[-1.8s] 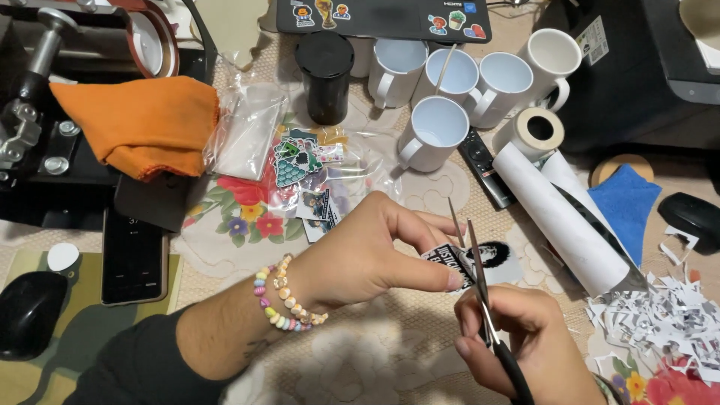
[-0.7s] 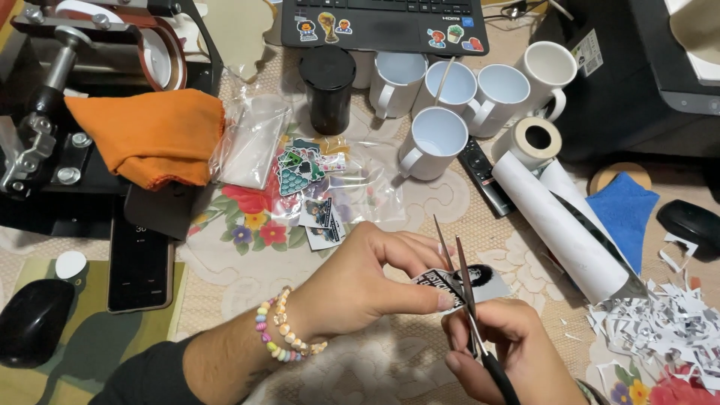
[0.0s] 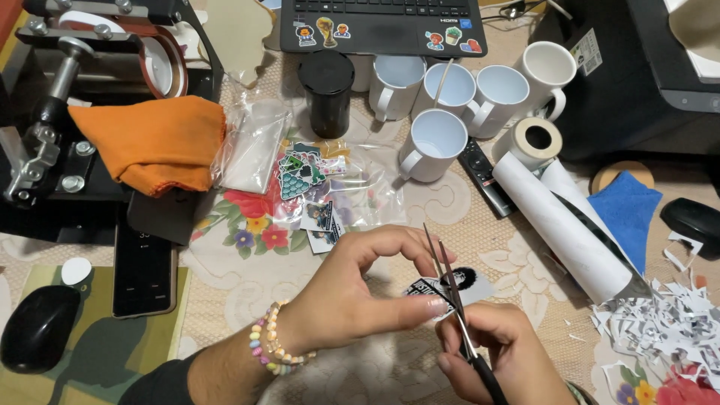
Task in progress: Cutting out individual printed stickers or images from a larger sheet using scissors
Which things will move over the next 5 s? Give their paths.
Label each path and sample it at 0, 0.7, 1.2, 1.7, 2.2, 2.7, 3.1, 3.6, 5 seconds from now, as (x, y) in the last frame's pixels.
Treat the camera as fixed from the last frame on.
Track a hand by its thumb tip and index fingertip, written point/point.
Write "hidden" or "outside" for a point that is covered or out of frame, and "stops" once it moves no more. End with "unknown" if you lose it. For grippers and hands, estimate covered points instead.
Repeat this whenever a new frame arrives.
black-handled scissors: (462, 326) (461, 324) (456, 314) (441, 316) (429, 317) (424, 318) (428, 319) (429, 317) (437, 305)
black-and-white portrait sticker with text: (448, 290) (450, 292) (435, 285) (408, 295) (398, 292) (393, 290) (398, 293) (404, 293) (415, 275)
left hand: (439, 306)/(430, 280) (443, 279)/(431, 286) (419, 274)/(423, 273) (395, 285)/(395, 287) (390, 286)/(387, 286) (387, 280)/(382, 286) (392, 284)/(389, 290) (396, 283)/(392, 289) (407, 273)/(409, 275)
right hand: (435, 353)/(465, 360) (434, 350)/(462, 360) (430, 344)/(456, 349) (419, 350)/(439, 354) (405, 349)/(429, 353) (403, 347)/(428, 351) (403, 352)/(424, 353) (404, 348)/(425, 352) (402, 322)/(421, 328)

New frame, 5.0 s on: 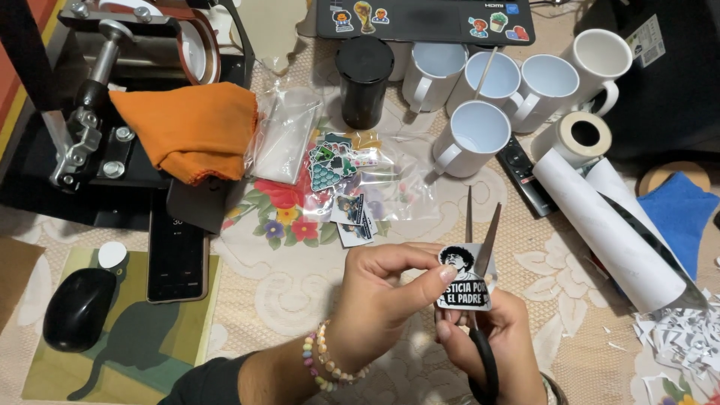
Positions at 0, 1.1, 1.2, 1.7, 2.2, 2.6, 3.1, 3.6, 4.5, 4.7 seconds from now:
black-and-white portrait sticker with text: (461, 277) (461, 278) (462, 279) (452, 282) (459, 276) (448, 279) (450, 284) (446, 288) stops
right hand: (438, 322)/(457, 329) (435, 323)/(449, 334) (436, 323)/(451, 335) (440, 331)/(464, 346) (439, 326)/(463, 339) (431, 314)/(441, 311) (436, 316)/(451, 323) (442, 330)/(462, 342) stops

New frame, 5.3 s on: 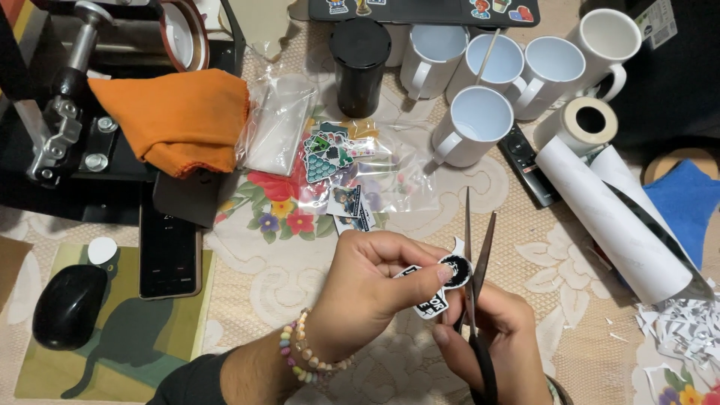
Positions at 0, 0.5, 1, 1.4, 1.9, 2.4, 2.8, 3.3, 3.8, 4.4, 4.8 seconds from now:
black-handled scissors: (469, 300) (469, 301) (469, 299) (473, 303) (483, 311) (482, 319) (482, 320) (482, 321) (505, 297) (519, 247) (512, 249)
black-and-white portrait sticker with text: (439, 283) (441, 283) (442, 282) (437, 283) (432, 295) (431, 309) (432, 310) (433, 310) (325, 285) (357, 292) (357, 292)
left hand: (451, 271)/(444, 283) (450, 274)/(447, 277) (449, 273)/(446, 278) (448, 279)/(440, 275) (449, 292)/(438, 293) (452, 308)/(443, 308) (453, 308)/(446, 303) (451, 307)/(443, 305) (339, 278)/(325, 285) (411, 265)/(402, 260) (407, 239)/(405, 234)
right hand: (433, 323)/(454, 332) (431, 320)/(458, 330) (431, 319)/(460, 332) (438, 327)/(465, 339) (450, 340)/(489, 353) (466, 357)/(497, 362) (466, 359)/(496, 366) (469, 353)/(501, 372) (482, 318)/(495, 318) (490, 250)/(498, 239) (486, 256)/(489, 246)

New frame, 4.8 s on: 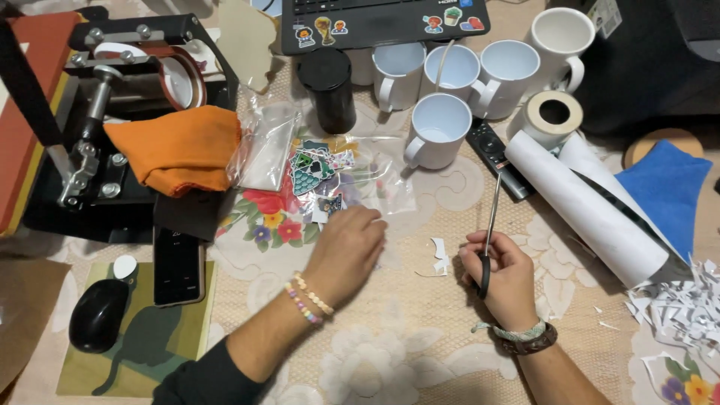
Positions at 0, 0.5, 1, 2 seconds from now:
black-and-white portrait sticker with text: (328, 207) (328, 207) (327, 203) (344, 165)
left hand: (385, 240)/(384, 236) (342, 228)/(352, 211) (353, 237)/(344, 230) (344, 171)/(336, 175)
right hand: (463, 251)/(467, 241) (463, 249)/(467, 241) (461, 250)/(466, 243) (447, 257)/(453, 247)

